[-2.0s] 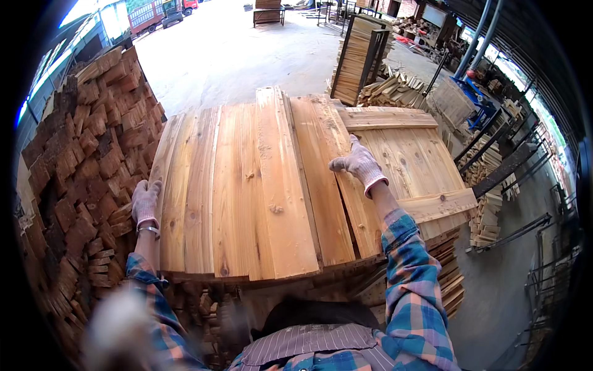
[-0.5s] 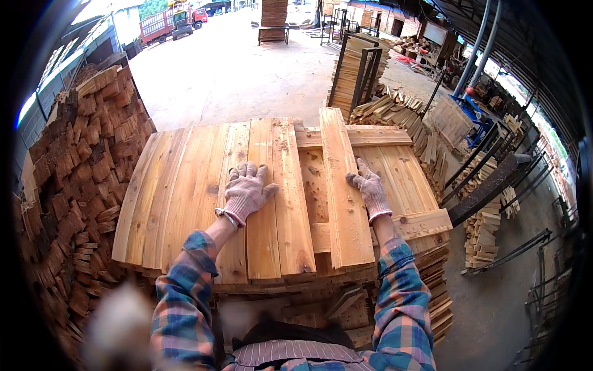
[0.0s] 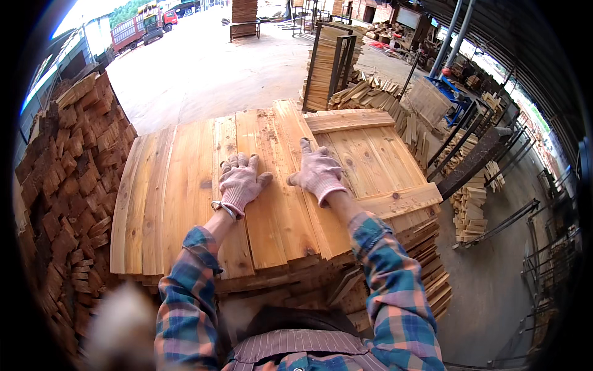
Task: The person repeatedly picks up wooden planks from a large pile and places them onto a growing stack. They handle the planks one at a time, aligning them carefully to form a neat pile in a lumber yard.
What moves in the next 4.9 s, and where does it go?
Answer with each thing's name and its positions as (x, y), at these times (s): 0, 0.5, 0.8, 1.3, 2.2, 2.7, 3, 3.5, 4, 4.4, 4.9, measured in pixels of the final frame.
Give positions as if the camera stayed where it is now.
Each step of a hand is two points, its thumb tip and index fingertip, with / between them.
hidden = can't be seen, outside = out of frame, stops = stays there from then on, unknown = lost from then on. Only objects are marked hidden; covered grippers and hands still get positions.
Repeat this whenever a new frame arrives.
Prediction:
wooden plank: (309, 176) (337, 170) (357, 167) (365, 166) stops
bundle of wooden planks: hidden hidden hidden (428, 236) (406, 245) (408, 248) (415, 251) (390, 286) (452, 271) (418, 169) (382, 168)
left hand: (268, 174)/(252, 157) (267, 176)/(253, 158) (263, 176)/(248, 159) (251, 197)/(257, 171) (380, 245)/(378, 251) (387, 258)/(382, 259) (400, 270)/(393, 266) (385, 292)/(379, 294) (438, 301)/(430, 269) (439, 183)/(426, 175) (381, 175)/(373, 149)
right hand: (292, 177)/(311, 141) (326, 171)/(341, 143) (349, 164)/(355, 149) (437, 245)/(438, 238) (389, 271)/(386, 274) (398, 270)/(393, 268) (408, 274)/(400, 273) (397, 294)/(388, 296) (447, 299)/(440, 290) (462, 177)/(441, 169) (407, 152)/(399, 146)

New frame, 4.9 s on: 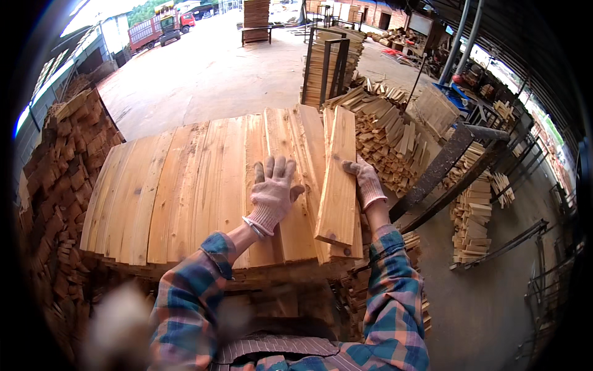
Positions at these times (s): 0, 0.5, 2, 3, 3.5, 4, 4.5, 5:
bundle of wooden planks: (324, 181) (345, 179) (311, 169) stops
orange-toned wooden plank: hidden hidden (279, 198) (265, 280) (241, 272) (253, 228) (267, 222) (267, 217)
wooden plank: hidden hidden (281, 191) (268, 268) (236, 260) (256, 219) (269, 214) (275, 129)
left hand: (300, 189)/(291, 160) (327, 194)/(317, 167) (241, 205)/(235, 155) (230, 289)/(235, 265) (226, 276)/(226, 258) (217, 249)/(204, 217) (155, 196)/(148, 183) (206, 177)/(200, 159)
right hand: (346, 163)/(344, 155) (379, 165)/(379, 147) (282, 223)/(270, 171) (269, 280)/(241, 274) (263, 273)/(242, 266) (276, 232)/(235, 204) (286, 230)/(256, 203) (296, 149)/(276, 125)

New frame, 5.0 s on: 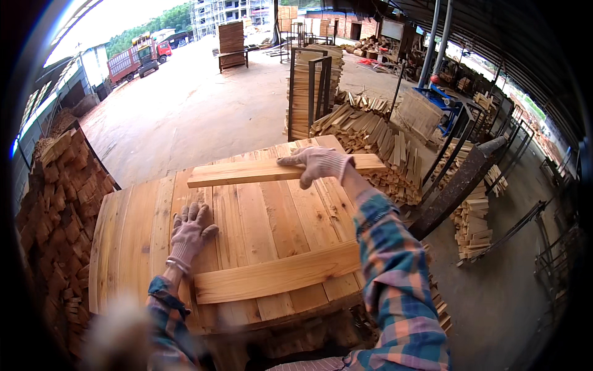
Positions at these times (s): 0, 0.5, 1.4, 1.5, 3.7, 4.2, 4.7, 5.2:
wooden plank: (287, 170) (278, 153) (251, 159) stops
pale wooden plank: hidden hidden hidden hidden (127, 297) (137, 300) (148, 302) (141, 306)
grainy wooden plank: hidden hidden hidden hidden (124, 283) (115, 250) (163, 196) (165, 189)
left hand: (217, 227)/(206, 208) (216, 233)/(204, 212) (183, 213)/(184, 198) (173, 211)/(179, 196) (130, 318)/(141, 305) (141, 322)/(123, 294) (152, 297)/(144, 271) (150, 300)/(141, 273)
right hand: (312, 189)/(286, 164) (286, 164)/(268, 151) (384, 315)/(389, 297) (375, 323)/(381, 310) (175, 335)/(147, 283) (140, 292)/(127, 248) (174, 206)/(167, 194) (175, 198)/(165, 185)

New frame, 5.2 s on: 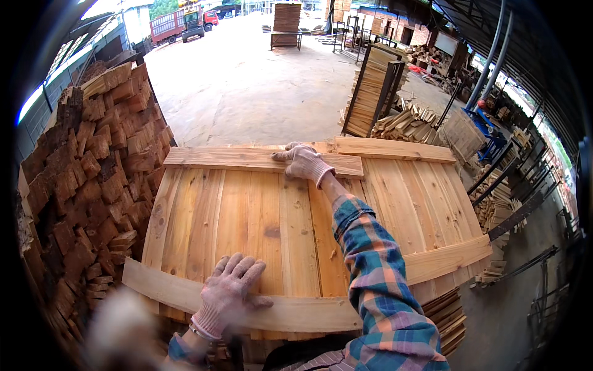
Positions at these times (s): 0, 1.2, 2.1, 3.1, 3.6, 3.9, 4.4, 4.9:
orange-toned wooden plank: (426, 265) (426, 265) (424, 247) (429, 247) (429, 239) stops
pale wooden plank: (241, 306) (233, 297) (252, 278) (273, 264) (237, 262) stops
grainy wooden plank: (264, 160) (255, 156) (255, 150) stops
left hand: (271, 302)/(261, 267) (265, 297)/(255, 265) (308, 324)/(300, 284) (286, 315)/(288, 282) (306, 335)/(303, 315) (403, 352)/(409, 331) (417, 274)/(410, 272) (414, 274)/(407, 276)
right hand: (289, 173)/(275, 155) (277, 169)/(270, 151) (421, 269)/(413, 240) (418, 270)/(407, 246) (419, 308)/(432, 292) (405, 335)/(409, 329) (424, 296)/(420, 297) (426, 281)/(421, 284)

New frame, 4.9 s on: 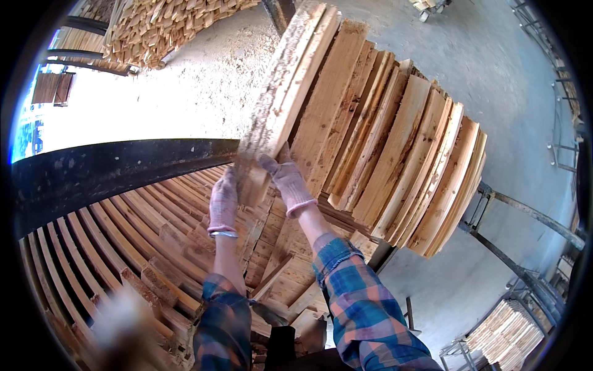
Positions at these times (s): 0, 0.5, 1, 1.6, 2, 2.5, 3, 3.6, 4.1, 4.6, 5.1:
bundle of wooden planks: (283, 97) (303, 109) (303, 277) hidden hidden outside outside outside outside outside outside
left hand: (230, 169)/(238, 171) (292, 167)/(267, 143) (318, 336)/(306, 294) unknown
right hand: (258, 159)/(283, 145) (317, 159)/(298, 162) (344, 257)/(322, 253) unknown

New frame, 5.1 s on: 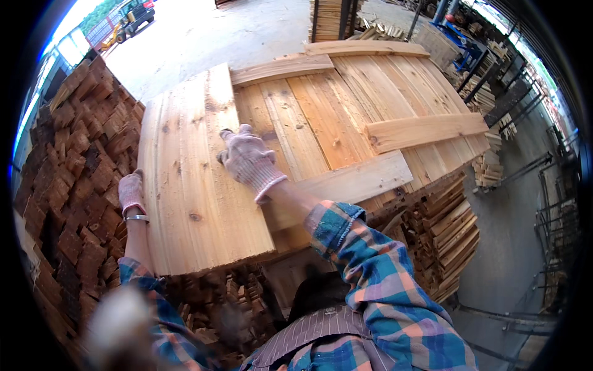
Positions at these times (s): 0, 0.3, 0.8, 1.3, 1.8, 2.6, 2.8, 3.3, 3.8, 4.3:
bundle of wooden planks: (196, 172) (195, 165) (202, 148) (209, 126) (269, 110) hidden hidden hidden hidden hidden
bundle of wooden planks: hidden hidden (455, 234) (455, 234) (455, 234) (455, 234) (455, 234) (455, 236) (453, 238) (442, 245)
left hand: (139, 169)/(141, 179) (137, 163)/(142, 171) (207, 139)/(209, 144) (237, 135)/(237, 137) (320, 169)/(320, 164) (430, 231)/(420, 230) (431, 233)/(420, 234) (433, 241)/(429, 239) (430, 249)/(426, 247) (417, 243)/(415, 245)
right hand: (220, 157)/(226, 137) (226, 152)/(227, 143) (209, 149)/(218, 134) (205, 155)/(211, 139) (378, 257)/(378, 239) (439, 266)/(440, 275) (446, 265)/(442, 272) (441, 255)/(442, 262) (436, 260)/(442, 262) (428, 270)/(423, 270)

